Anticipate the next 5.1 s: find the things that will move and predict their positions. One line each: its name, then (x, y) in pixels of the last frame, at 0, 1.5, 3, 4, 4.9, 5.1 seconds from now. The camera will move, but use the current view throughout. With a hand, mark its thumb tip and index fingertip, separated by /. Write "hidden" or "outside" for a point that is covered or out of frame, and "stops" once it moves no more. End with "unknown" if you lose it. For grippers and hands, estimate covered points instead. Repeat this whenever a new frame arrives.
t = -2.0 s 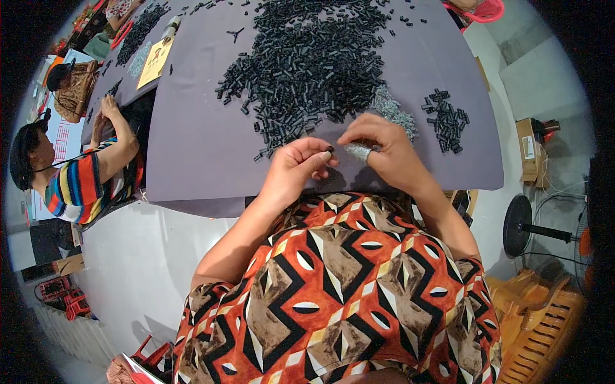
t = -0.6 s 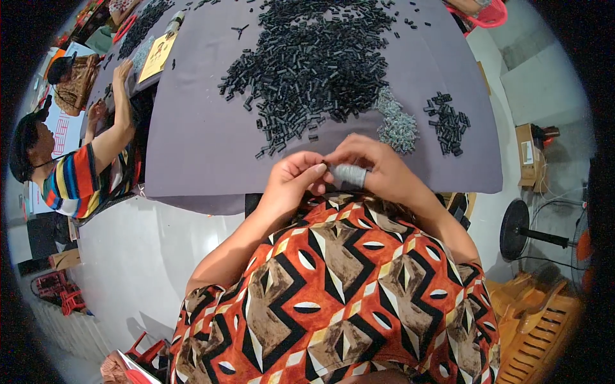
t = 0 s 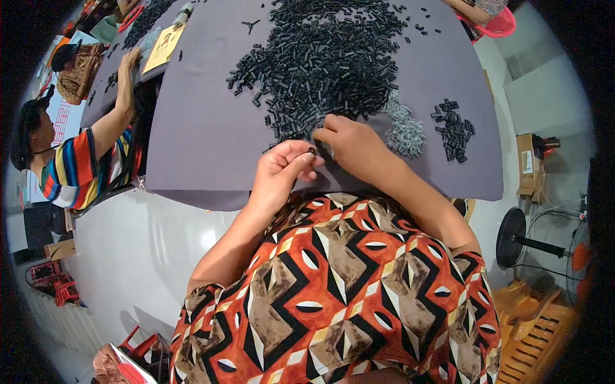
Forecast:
small black plastic clip half: (311, 151) (338, 160) hidden hidden hidden hidden
left hand: (307, 153)/(314, 149) (333, 160)/(341, 159) (336, 163)/(340, 159) (336, 155)/(340, 149) (341, 157)/(345, 148) (347, 165)/(352, 166)
right hand: (331, 145)/(322, 138) (357, 160)/(345, 153) (345, 158)/(351, 155) (351, 149)/(356, 145) (349, 153)/(353, 152) (349, 163)/(355, 158)

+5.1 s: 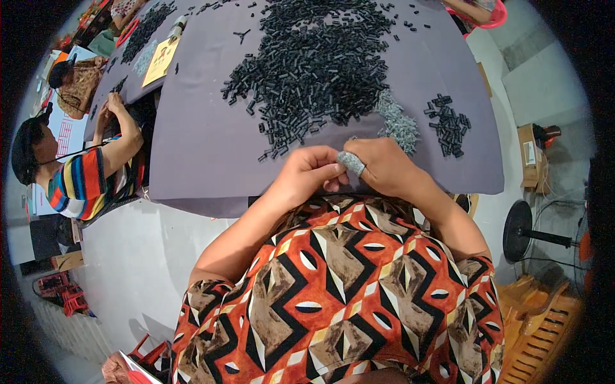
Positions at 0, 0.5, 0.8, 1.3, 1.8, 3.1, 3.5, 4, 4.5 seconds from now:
left hand: (341, 167)/(346, 167) (337, 160)/(342, 158) (337, 161)/(340, 160) (334, 158)/(342, 159) (334, 160)/(339, 160) (341, 166)/(345, 168) (313, 125)/(314, 119) (310, 127)/(309, 121) (318, 145)/(324, 139)
right hand: (343, 165)/(349, 160) (352, 169)/(350, 151) (347, 165)/(346, 154) (343, 169)/(337, 144) (346, 166)/(346, 153) (341, 175)/(347, 163) (433, 115)/(433, 99) (391, 143)/(387, 134) (364, 149)/(359, 142)

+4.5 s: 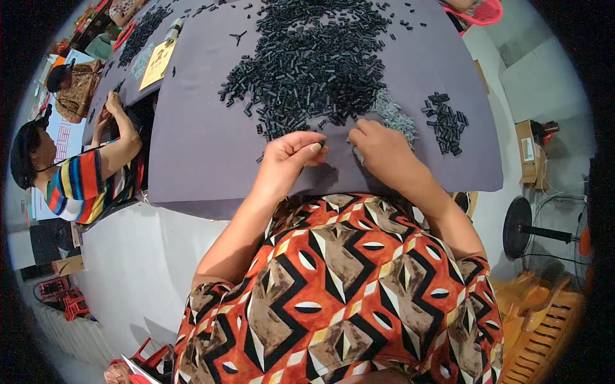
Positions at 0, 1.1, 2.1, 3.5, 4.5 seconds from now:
small black plastic clip half: (322, 143) (335, 155) (338, 151) (322, 148) (328, 148)
small black plastic clip half: hidden hidden hidden (323, 124) (334, 145)
left hand: (317, 144)/(323, 139) (331, 158)/(338, 155) (329, 151)/(336, 144) (314, 152)/(323, 154) (321, 148)/(330, 149)
right hand: (362, 148)/(358, 141) (350, 157)/(349, 148) (347, 156)/(349, 148) (341, 136)/(333, 126) (342, 153)/(336, 142)

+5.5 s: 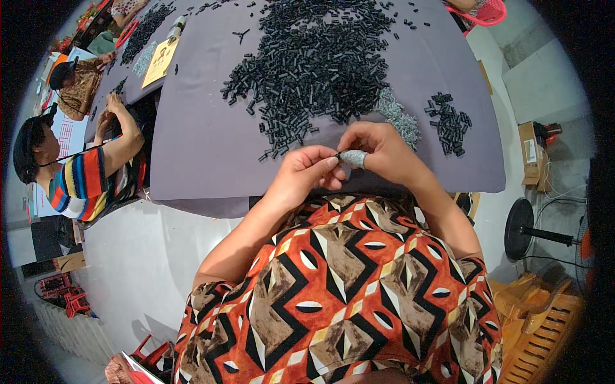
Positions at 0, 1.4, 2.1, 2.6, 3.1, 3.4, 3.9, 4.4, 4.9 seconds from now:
left hand: (331, 157)/(340, 157) (343, 159)/(349, 160) (343, 160)/(349, 160) (344, 161)/(350, 162) (311, 131)/(312, 124) (313, 129)/(315, 123) (338, 149)/(344, 136) (357, 145)/(360, 133) (356, 150)/(357, 140)
right hand: (346, 157)/(343, 150) (350, 166)/(353, 154) (346, 164)/(349, 157) (348, 169)/(352, 159) (446, 112)/(449, 100) (410, 134)/(409, 121) (380, 147)/(377, 140) (366, 143)/(363, 132) (370, 148)/(364, 136)

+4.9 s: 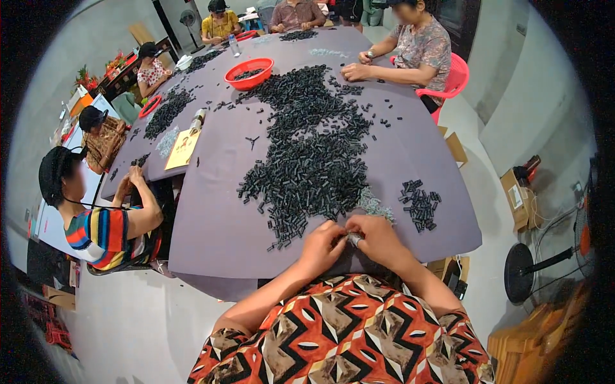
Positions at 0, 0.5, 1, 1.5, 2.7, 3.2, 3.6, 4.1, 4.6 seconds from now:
small black plastic clip half: hidden hidden hidden hidden (336, 248) (326, 246) (318, 244) (327, 243) (332, 248)
small black plastic clip half: hidden hidden hidden hidden (324, 233) (324, 233) (326, 236) (329, 239) (333, 245)
left hand: (344, 240)/(344, 232) (343, 236)/(345, 228) (320, 235)/(324, 229) (319, 214)/(320, 207) (332, 250)/(337, 246) (329, 253)/(335, 250) (311, 247)/(316, 243) (320, 245)/(325, 243) (327, 250)/(333, 249)
right hand: (355, 237)/(350, 228) (358, 235)/(353, 225) (359, 233)/(356, 225) (360, 236)/(358, 230) (348, 249)/(340, 242) (340, 256)/(329, 247) (329, 239)/(326, 232) (337, 244)/(330, 238) (342, 247)/(334, 243)

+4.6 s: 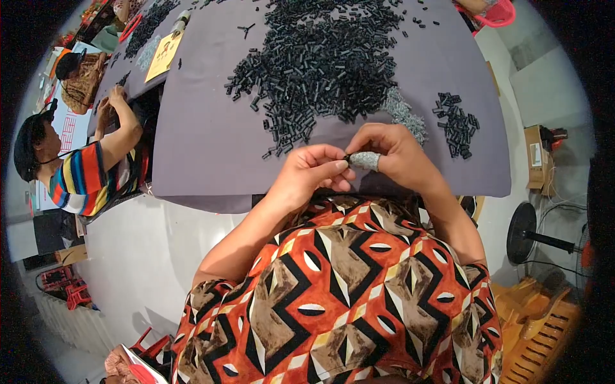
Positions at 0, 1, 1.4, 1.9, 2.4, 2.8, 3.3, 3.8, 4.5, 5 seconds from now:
small black plastic clip half: hidden hidden hidden hidden hidden hidden (338, 140) (350, 150) (352, 154) (349, 159)
left hand: (340, 161)/(348, 160) (349, 158)/(354, 156) (351, 166)/(354, 164) (324, 111)/(320, 101) (316, 107)/(314, 101) (317, 115)/(314, 111) (336, 146)/(343, 137) (344, 153)/(352, 147) (347, 156)/(356, 151) (346, 163)/(353, 158)
right hand: (360, 160)/(350, 153) (365, 167)/(363, 146) (356, 174)/(360, 162) (429, 118)/(434, 110) (392, 143)/(390, 131) (374, 157)/(368, 144) (374, 154)/(367, 144) (365, 154)/(360, 146) (366, 157)/(362, 149) (362, 162)/(359, 156)

